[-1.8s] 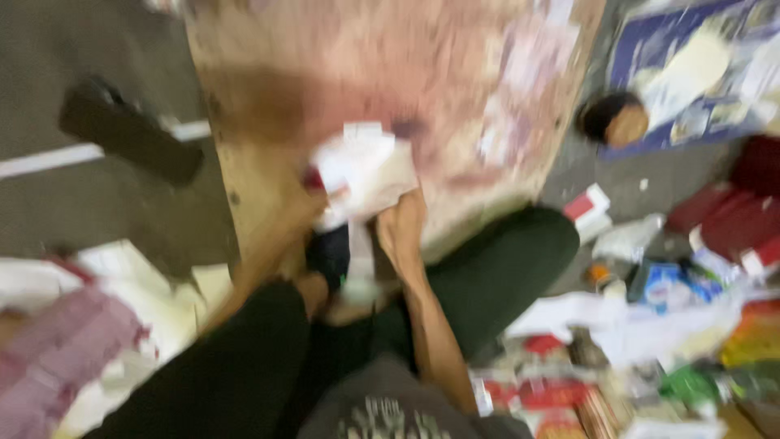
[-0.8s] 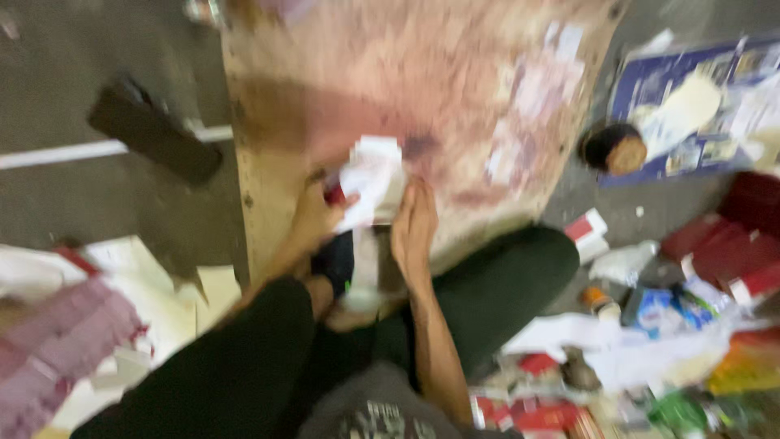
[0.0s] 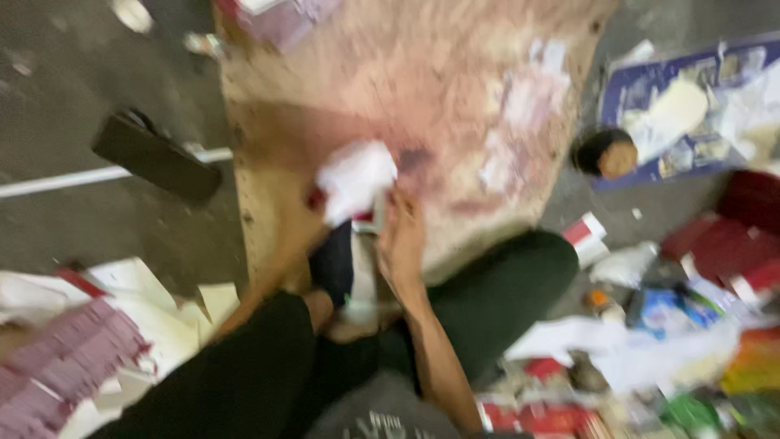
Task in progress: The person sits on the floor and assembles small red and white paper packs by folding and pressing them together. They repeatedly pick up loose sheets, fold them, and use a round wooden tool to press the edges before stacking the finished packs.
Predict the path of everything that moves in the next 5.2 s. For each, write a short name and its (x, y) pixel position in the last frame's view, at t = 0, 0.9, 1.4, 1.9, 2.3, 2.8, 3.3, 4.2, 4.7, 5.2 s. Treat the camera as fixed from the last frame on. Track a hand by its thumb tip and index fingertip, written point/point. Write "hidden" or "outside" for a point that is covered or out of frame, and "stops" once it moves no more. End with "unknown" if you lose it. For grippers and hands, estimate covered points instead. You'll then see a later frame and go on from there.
bunch of unfolded white and red paper sheets: (353, 180) (360, 198) (354, 192) (348, 184) (348, 190) (343, 182) (346, 175) (336, 169) (327, 168) (314, 157)
left hand: (343, 199)/(333, 175) (346, 200)/(336, 175) (340, 198)/(329, 166) (335, 194)/(325, 166) (334, 196)/(323, 165) (333, 190)/(323, 163) (332, 185)/(322, 164) (324, 186)/(315, 163) (311, 178)/(295, 144) (317, 183)/(319, 162)
right hand: (394, 206)/(396, 192) (377, 199)/(376, 185) (391, 203)/(390, 186) (387, 211)/(390, 193) (382, 208)/(380, 188) (377, 199)/(376, 185) (381, 203)/(385, 185) (376, 205)/(383, 184) (376, 233)/(372, 213) (377, 208)/(381, 192)

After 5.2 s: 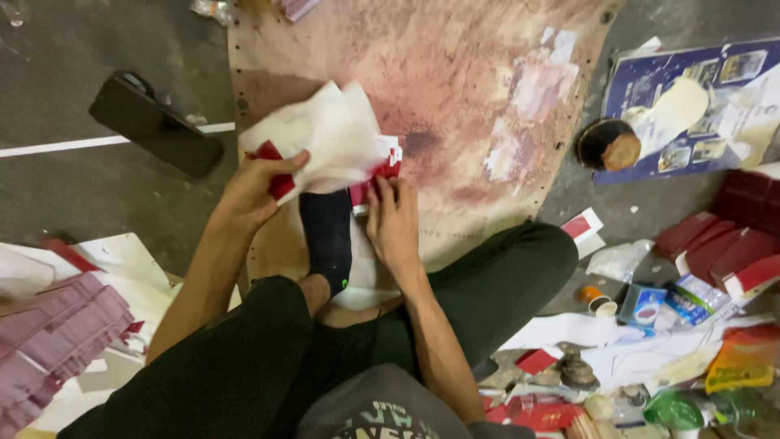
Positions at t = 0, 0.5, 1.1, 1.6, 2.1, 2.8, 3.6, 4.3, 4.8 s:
bunch of unfolded white and red paper sheets: (314, 140) (367, 188) (347, 169) (357, 172) (358, 174) (338, 150) (352, 167) (332, 148) (336, 150)
left hand: (317, 166)/(320, 146) (337, 181)/(324, 151) (334, 177)/(327, 147) (345, 179)/(333, 150) (347, 181)/(332, 149) (339, 175)/(331, 150) (342, 178)/(327, 150) (328, 167)/(322, 144) (334, 168)/(337, 154)
right hand: (376, 196)/(381, 180) (397, 197)/(392, 177) (384, 211)/(383, 192) (389, 201)/(391, 182) (387, 199)/(388, 185) (386, 197)/(389, 179) (383, 197)/(386, 180) stops

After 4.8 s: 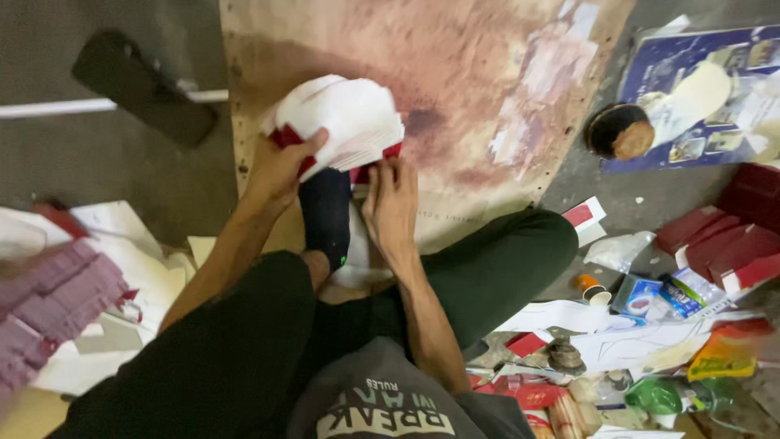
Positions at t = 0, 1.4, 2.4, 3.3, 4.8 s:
bunch of unfolded white and red paper sheets: (335, 123) hidden hidden hidden (360, 148)
right hand: (379, 175)/(380, 159) (381, 281)/(386, 265) (389, 178)/(393, 161) (390, 177)/(393, 157) (379, 174)/(385, 157)

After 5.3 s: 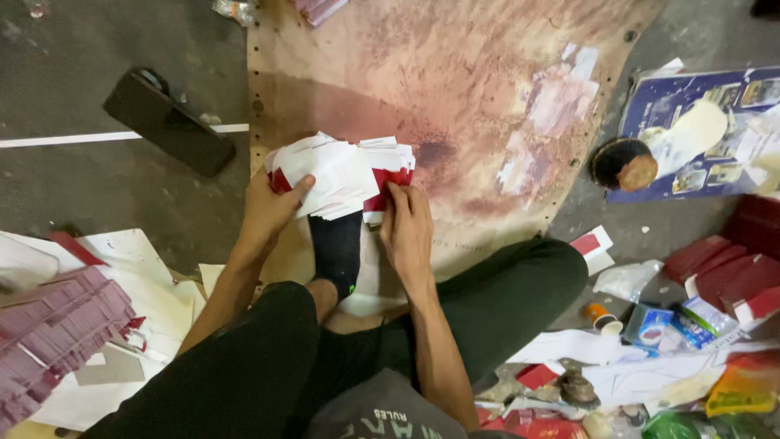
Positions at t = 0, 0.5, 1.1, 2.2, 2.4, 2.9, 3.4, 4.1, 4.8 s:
bunch of unfolded white and red paper sheets: (324, 176) (380, 190) (348, 180) (300, 155) (356, 180) (358, 178) (342, 155) (353, 168) (348, 156)
left hand: (314, 179)/(296, 150) (346, 190)/(334, 167) (324, 178)/(316, 158) (313, 168)/(308, 163) (323, 169)/(309, 145) (348, 181)/(334, 154) (349, 171)/(339, 154) (355, 177)/(336, 152) (350, 171)/(328, 142)
right hand: (392, 204)/(392, 181) (407, 203)/(413, 183) (376, 209)/(395, 195) (389, 200)/(406, 183) (396, 197)/(405, 184) (387, 206)/(387, 189) (384, 207)/(386, 180) (384, 203)/(390, 183) (379, 205)/(383, 185)

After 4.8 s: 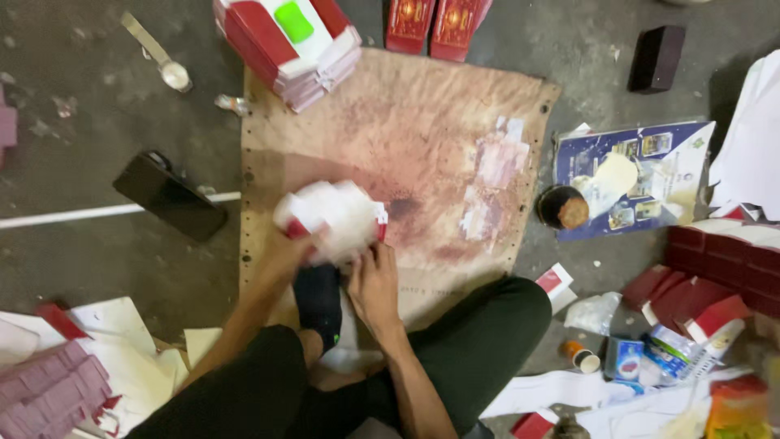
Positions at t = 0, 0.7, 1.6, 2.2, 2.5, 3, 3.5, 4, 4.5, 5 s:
bunch of unfolded white and red paper sheets: (329, 219) (338, 233) (323, 220) (316, 216) (329, 229) (317, 218) (314, 222) (330, 238) (326, 231) (319, 237)
left hand: (332, 233)/(311, 209) (329, 231)/(309, 212) (330, 231)/(321, 220) (329, 228)/(319, 216) (330, 227)/(317, 221) (332, 233)/(316, 227) (306, 221)/(279, 220) (311, 227)/(291, 225) (331, 237)/(308, 224) (319, 239)/(297, 230)

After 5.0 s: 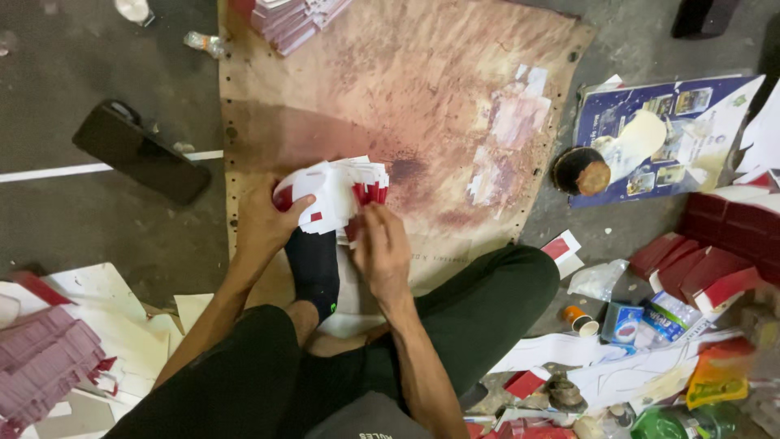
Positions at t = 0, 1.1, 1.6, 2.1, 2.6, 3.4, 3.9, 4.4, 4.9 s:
bunch of unfolded white and red paper sheets: (314, 198) (299, 179) (335, 203) (360, 203) hidden hidden hidden hidden hidden
stack of folded red and white paper packs: (366, 193) (366, 193) (366, 193) (366, 193) (366, 193) (366, 193) (366, 193) (357, 193) (382, 194)
left hand: (314, 199)/(290, 189) (313, 183)/(303, 176) (345, 212)/(333, 197) (345, 208)/(333, 183) (338, 195)/(330, 171) (348, 227)/(320, 165) (347, 223)/(334, 151) (293, 170)/(285, 133) (331, 183)/(342, 179)
right hand: (361, 226)/(366, 207) (363, 210)/(367, 200) (358, 223)/(368, 213) (362, 215)/(383, 201) (370, 221)/(371, 192) (351, 147)/(348, 161) (372, 205)/(402, 184) (336, 204)/(365, 161) (355, 184)/(384, 151)

